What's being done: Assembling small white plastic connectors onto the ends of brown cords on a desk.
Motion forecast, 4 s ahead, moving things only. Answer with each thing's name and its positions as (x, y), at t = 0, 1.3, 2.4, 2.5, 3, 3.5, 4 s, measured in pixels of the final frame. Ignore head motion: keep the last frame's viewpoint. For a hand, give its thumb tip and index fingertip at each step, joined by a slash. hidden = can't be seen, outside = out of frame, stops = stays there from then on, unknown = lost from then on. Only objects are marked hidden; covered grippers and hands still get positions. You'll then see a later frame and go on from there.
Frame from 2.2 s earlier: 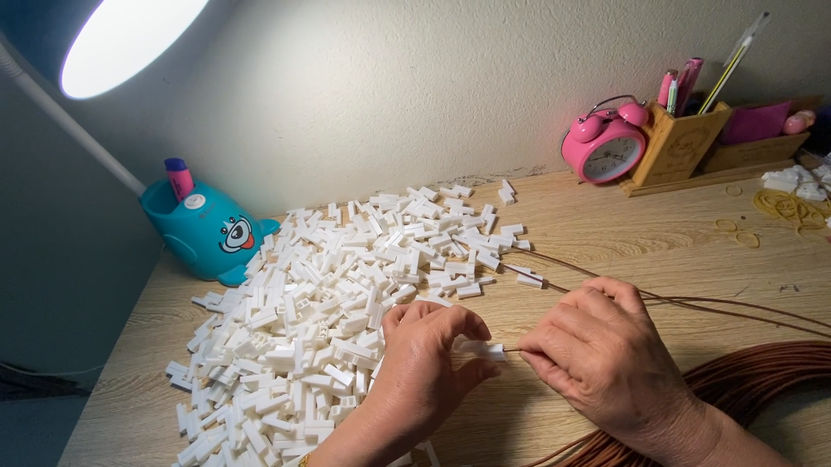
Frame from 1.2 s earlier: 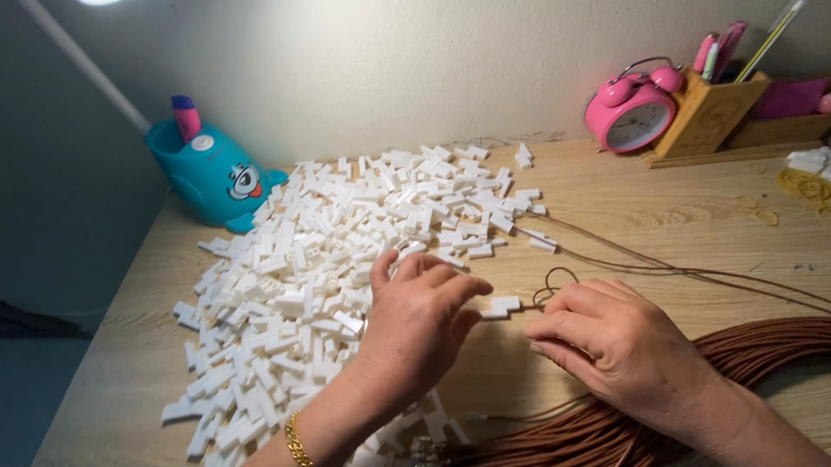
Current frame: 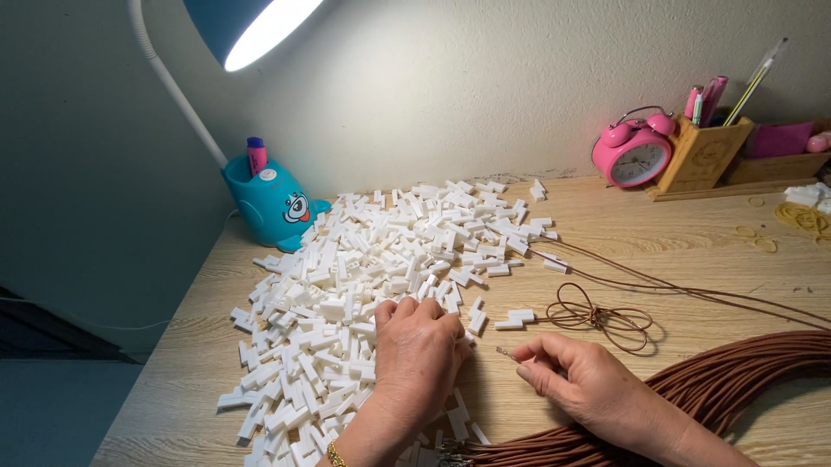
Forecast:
white plastic connector: hidden (491, 316) (474, 332) (484, 342) (484, 332) (474, 319) (491, 334)
brown cord with metal terminal: (512, 355) (521, 371) (522, 365) (523, 365) (530, 338) (546, 316) (546, 316)
left hand: (458, 343)/(450, 345) (488, 331)/(489, 302) (493, 341)/(488, 312) (484, 333)/(487, 313) (478, 329)/(476, 320) (462, 316)/(459, 311) (469, 325)/(470, 327)
right hand: (522, 369)/(512, 368) (531, 375)/(531, 382) (534, 371)/(532, 377) (534, 369)/(534, 378) (540, 349)/(537, 348) (557, 330)/(555, 326) (551, 325)/(547, 302)

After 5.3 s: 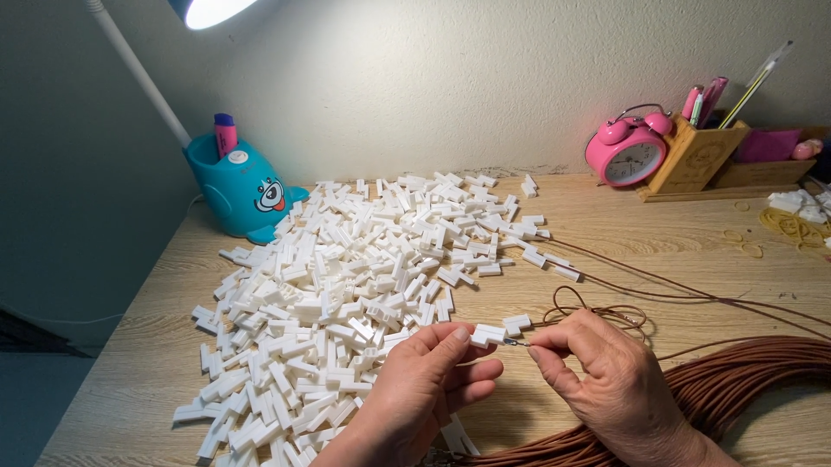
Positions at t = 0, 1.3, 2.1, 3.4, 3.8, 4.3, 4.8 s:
white plastic connector: (487, 335) (512, 373) (516, 372) (515, 363) (513, 358) (502, 347) (504, 350)
brown cord with metal terminal: (523, 344) (536, 380) (537, 378) (538, 368) (537, 363) (540, 358) (543, 360)
left hand: (469, 328)/(476, 336) (498, 373)/(487, 379) (508, 381)/(493, 386) (517, 373)/(516, 353) (511, 367)/(512, 347) (498, 354)/(503, 339) (500, 358)/(504, 340)
right hand: (534, 349)/(535, 347) (540, 382)/(548, 387) (540, 381)/(539, 379) (543, 373)/(543, 375) (545, 368)/(547, 374) (558, 364)/(556, 370) (558, 365)/(558, 371)

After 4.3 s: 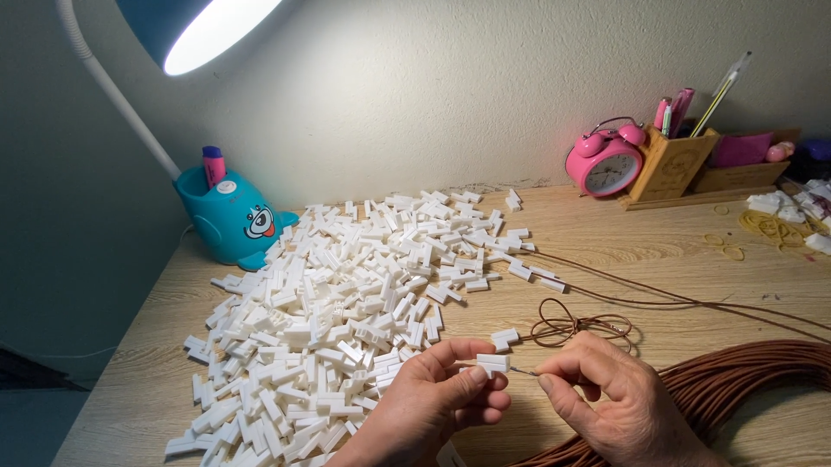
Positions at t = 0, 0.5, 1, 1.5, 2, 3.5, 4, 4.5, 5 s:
white plastic connector: (491, 363) (494, 365) (508, 374) (509, 380) (503, 379) (496, 365) (498, 383) (464, 382) (464, 382)
brown cord with metal terminal: (528, 372) (532, 373) (530, 381) (530, 385) (532, 381) (546, 371) (523, 382) (518, 373) (594, 384)
left hand: (487, 370)/(491, 354) (489, 374)/(493, 356) (500, 384)/(501, 363) (507, 389)/(508, 369) (503, 386)/(503, 371) (480, 379)/(475, 373) (474, 395)/(487, 363) outside/(437, 453) (462, 462)/(467, 465)
right hand: (544, 378)/(543, 384) (545, 379)/(546, 385) (537, 380)/(548, 394) (534, 387)/(538, 393) (543, 382)/(539, 383) (534, 336)/(520, 317) (524, 390)/(529, 377) (523, 375)/(530, 369) outside

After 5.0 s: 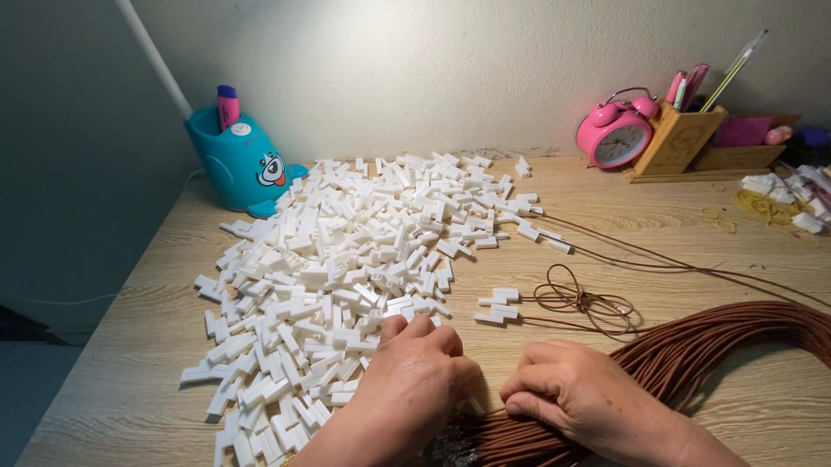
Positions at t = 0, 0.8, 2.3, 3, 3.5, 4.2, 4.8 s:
white plastic connector: hidden hidden (438, 399) (463, 333) (491, 318) (486, 324) (472, 322)
brown cord with metal terminal: hidden hidden (504, 365) (529, 333) (540, 318) (540, 319) (546, 311)
brown cord with metal terminal: hidden hidden (508, 357) (541, 317) (561, 300) (553, 302) (572, 301)
left hand: (472, 396)/(476, 398) (494, 292)/(513, 290) (453, 428)/(448, 398) (451, 339)/(464, 325) (484, 320)/(490, 306) (485, 326)/(486, 310) (479, 332)/(476, 311)
right hand: (505, 402)/(503, 401) (501, 414)/(513, 410) (517, 376)/(518, 379) (543, 346)/(539, 341) (554, 331)/(548, 324) (552, 332)/(550, 326) (560, 326)/(556, 321)

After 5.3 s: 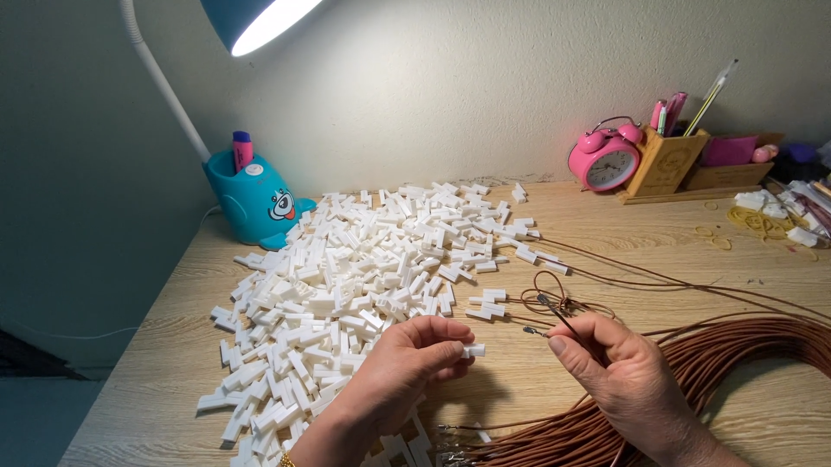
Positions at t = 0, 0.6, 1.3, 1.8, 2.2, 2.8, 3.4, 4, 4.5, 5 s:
white plastic connector: (473, 350) (488, 357) (497, 371) (504, 372) (493, 357) (502, 315) (494, 345) stops
brown cord with metal terminal: (541, 333) (517, 359) (516, 373) (518, 374) (511, 363) (521, 324) (508, 313) stops
white plastic connector: hidden hidden hidden hidden hidden hidden hidden (480, 350) (480, 338) (469, 335)
brown cord with metal terminal: (564, 319) (526, 353) (533, 385) (532, 380) (522, 355) (515, 288) (518, 298) (518, 346) stops
left hand: (465, 347)/(467, 335) (483, 368)/(483, 343) (493, 376)/(489, 359) (496, 376)/(494, 361) (486, 358)/(487, 349) (450, 328)/(457, 300) (423, 366)/(428, 382) (463, 325)/(463, 333) (462, 333)/(469, 318) (460, 340)/(468, 314)
right hand: (554, 347)/(552, 340) (533, 367)/(538, 371) (527, 382)/(528, 380) (524, 377)/(523, 381) (523, 372)/(518, 366) (535, 327)/(537, 317) (543, 331)/(535, 297) (532, 361)/(521, 345) (524, 363)/(519, 355) (529, 356)/(524, 356)

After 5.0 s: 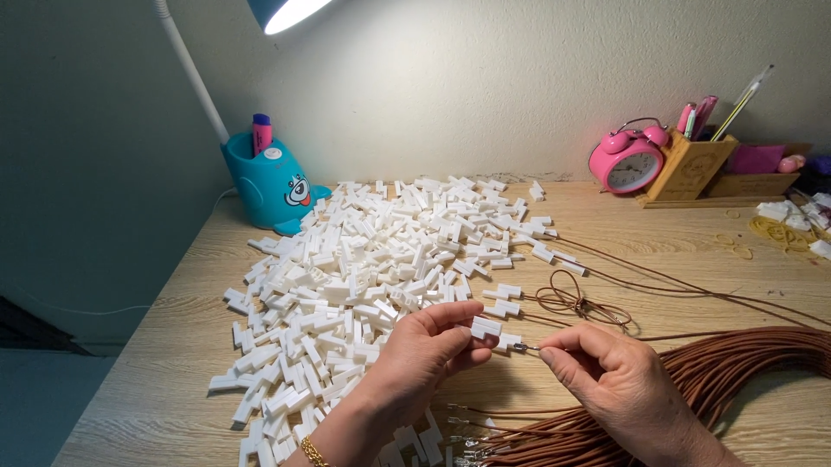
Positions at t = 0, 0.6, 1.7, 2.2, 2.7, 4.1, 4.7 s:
white plastic connector: (484, 331) (495, 335) (466, 315) (477, 324) (486, 329) (490, 331) (502, 344)
brown cord with metal terminal: (534, 348) (536, 346) (535, 309) (526, 317) (520, 330) (522, 339) (521, 350)
left hand: (477, 334)/(484, 310) (487, 341)/(493, 319) (461, 322)/(466, 298) (473, 331)/(475, 308) (479, 334)/(487, 316) (481, 335)/(490, 317) (492, 344)/(498, 331)
right hand: (546, 355)/(541, 354) (548, 352)/(544, 352) (544, 309)/(544, 316) (538, 322)/(537, 321) (532, 336)/(531, 336) (532, 343)/(530, 354) (527, 352)/(523, 362)

